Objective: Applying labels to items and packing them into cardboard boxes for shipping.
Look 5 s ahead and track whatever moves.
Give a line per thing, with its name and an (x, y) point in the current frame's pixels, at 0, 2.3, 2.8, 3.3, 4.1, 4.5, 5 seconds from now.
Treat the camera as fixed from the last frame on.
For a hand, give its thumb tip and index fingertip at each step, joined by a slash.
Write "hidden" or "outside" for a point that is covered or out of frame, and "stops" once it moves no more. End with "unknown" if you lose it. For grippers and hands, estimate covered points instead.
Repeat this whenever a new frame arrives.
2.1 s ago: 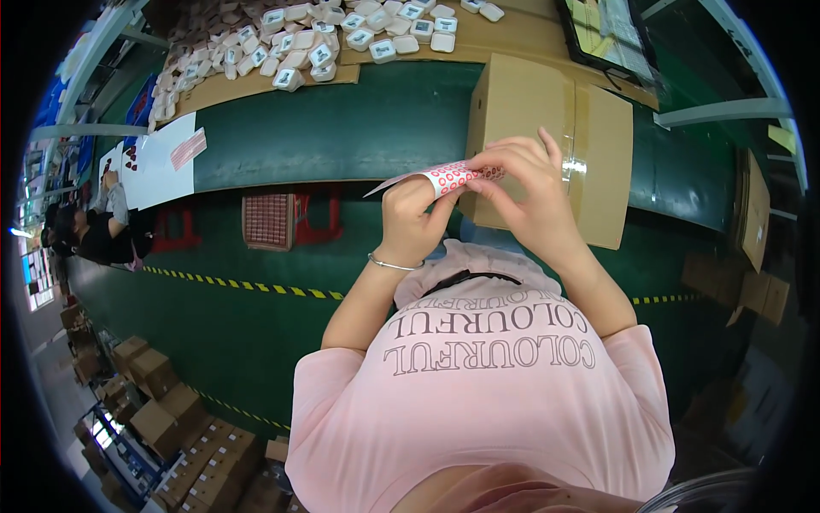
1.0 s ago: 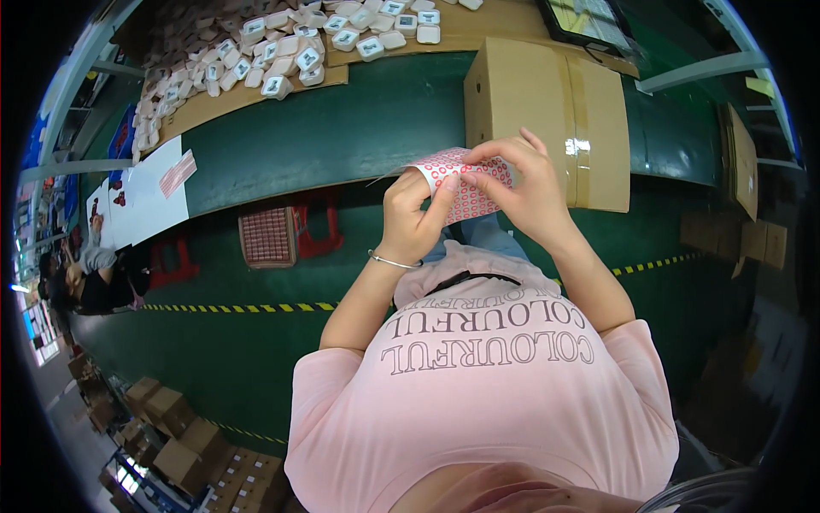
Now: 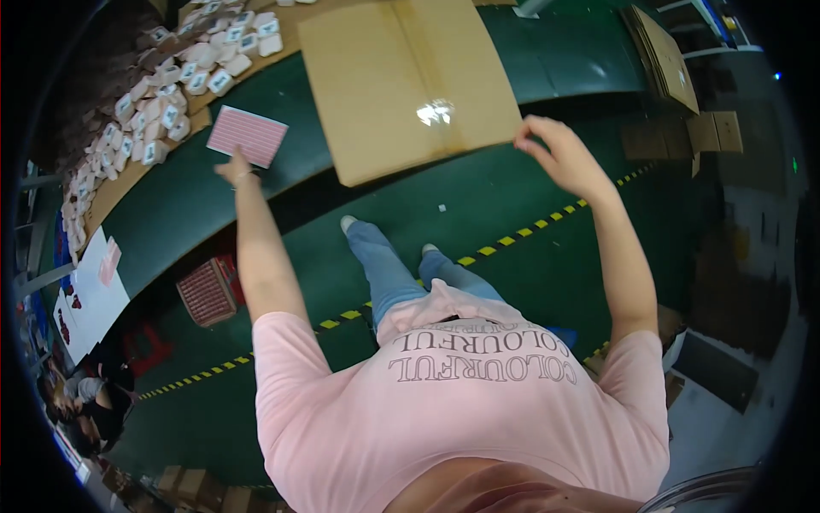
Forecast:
pink sticker sheet: (247, 136) (266, 126) stops
taped cardboard box: (407, 83) (407, 83) (407, 83) (407, 83) (407, 83) (407, 83) (445, 75)
right hand: (546, 152)/(548, 149) (530, 123)/(530, 119) (523, 114)/(524, 109) (515, 118)/(526, 105) (511, 129)/(518, 103) (520, 126)/(524, 96) (528, 93)/(507, 105)

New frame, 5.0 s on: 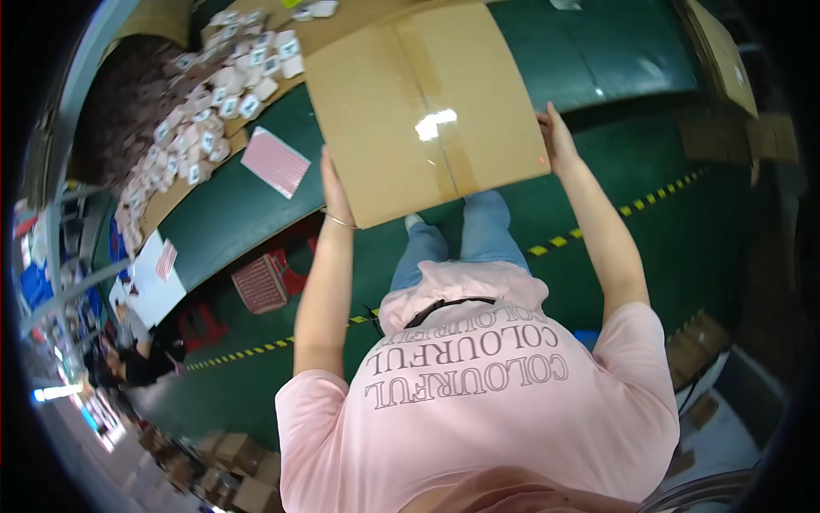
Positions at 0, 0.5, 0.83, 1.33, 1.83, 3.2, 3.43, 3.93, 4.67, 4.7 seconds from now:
taped cardboard box: (425, 113) (418, 176) (393, 308) (355, 420) (322, 464) (285, 505) (286, 511) outside (307, 491) (308, 490)
left hand: (319, 150)/(343, 138) (367, 184)/(378, 162) (357, 294)/(367, 262) (373, 419)/(365, 395) (359, 465)/(349, 451) (310, 503)/(302, 496) (309, 512)/(302, 504) outside/(317, 508) (321, 480)/(318, 475) (322, 479)/(319, 474)
right hand: (537, 100)/(516, 113) (266, 243)/(282, 260) (265, 346)/(282, 347) (309, 375)/(318, 374) (281, 424)/(293, 425) (262, 483)/(271, 483) (265, 489)/(272, 488) (282, 500)/(288, 498) (293, 474)/(298, 470) (295, 474)/(299, 470)

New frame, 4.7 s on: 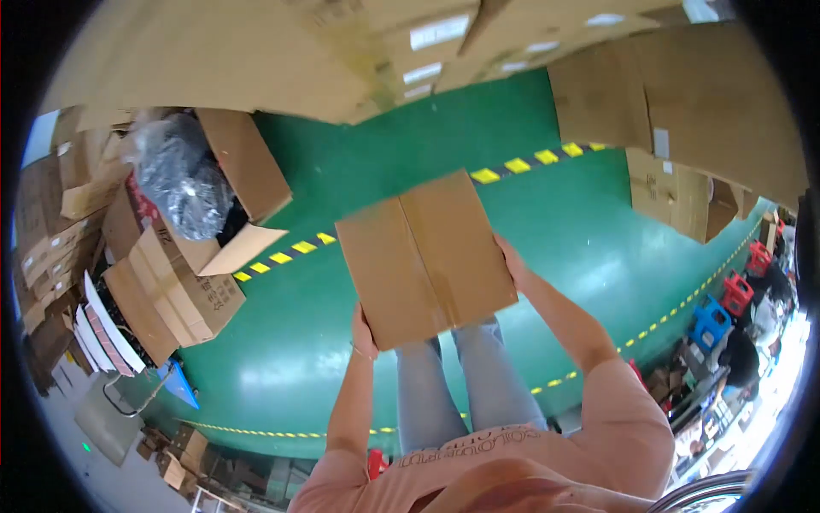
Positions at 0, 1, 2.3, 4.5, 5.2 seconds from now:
taped cardboard box: (425, 259) (401, 173) (401, 173) hidden hidden
left hand: (361, 300)/(378, 292) (415, 282)/(412, 272) (377, 314)/(373, 306) (307, 449)/(308, 443) (270, 458)/(275, 456)
right hand: (496, 234)/(477, 239) (478, 281)/(481, 275) (424, 236)/(426, 233) (201, 393)/(202, 391) (240, 458)/(241, 456)

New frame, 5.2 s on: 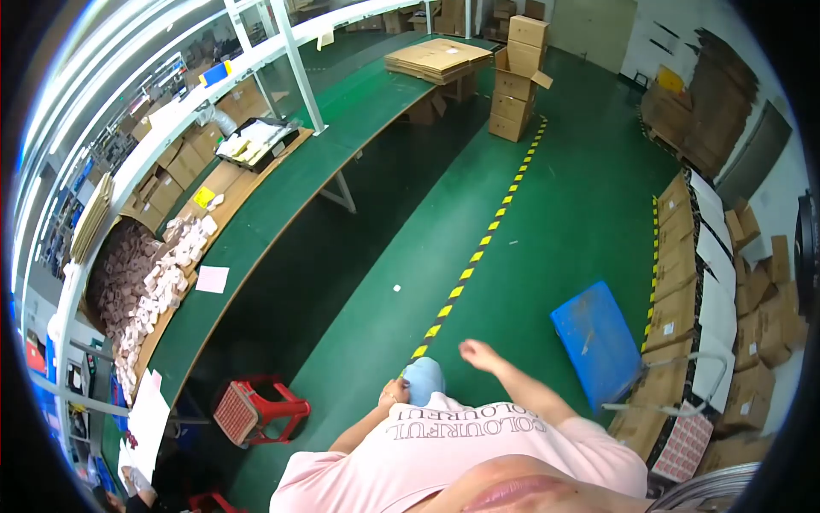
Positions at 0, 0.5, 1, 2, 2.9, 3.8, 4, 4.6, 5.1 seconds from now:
clear tape strip: hidden hidden hidden (439, 77) (432, 78) (471, 62) (478, 45) (459, 53) (456, 71)
left hand: (406, 390)/(399, 383) (394, 263)/(391, 261) (423, 210)/(418, 214) (452, 81)/(441, 78) (433, 76)/(423, 75) (436, 74)/(425, 72) (435, 73)/(424, 72) (416, 88)/(400, 92) (420, 92)/(410, 100)
right hand: (460, 351)/(460, 348) (526, 323)/(529, 324) (537, 233)/(540, 238) (457, 79)/(458, 81) (452, 77)/(450, 80) (486, 54)/(484, 54) (500, 37)/(499, 39) (479, 54)/(480, 57) (464, 55)/(466, 58)

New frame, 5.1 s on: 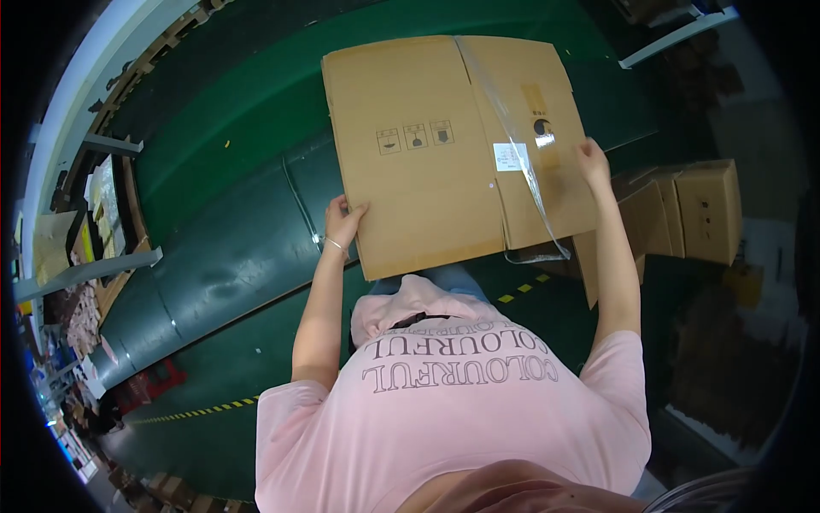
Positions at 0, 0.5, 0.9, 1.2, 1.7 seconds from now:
flattened cardboard box: (461, 151) (461, 152) (418, 167) (370, 192) (404, 161)
clear tape strip: (523, 156) (502, 152) (537, 145) (510, 155) (543, 149)
left hand: (367, 204)/(348, 193) (361, 206)/(356, 215) (313, 247)/(315, 253) (270, 281)/(272, 283) (263, 234)/(263, 243)
right hand: (570, 143)/(572, 146) (466, 41)/(469, 44) (511, 34)/(517, 35) (540, 40)/(544, 42) (530, 220)/(535, 206)

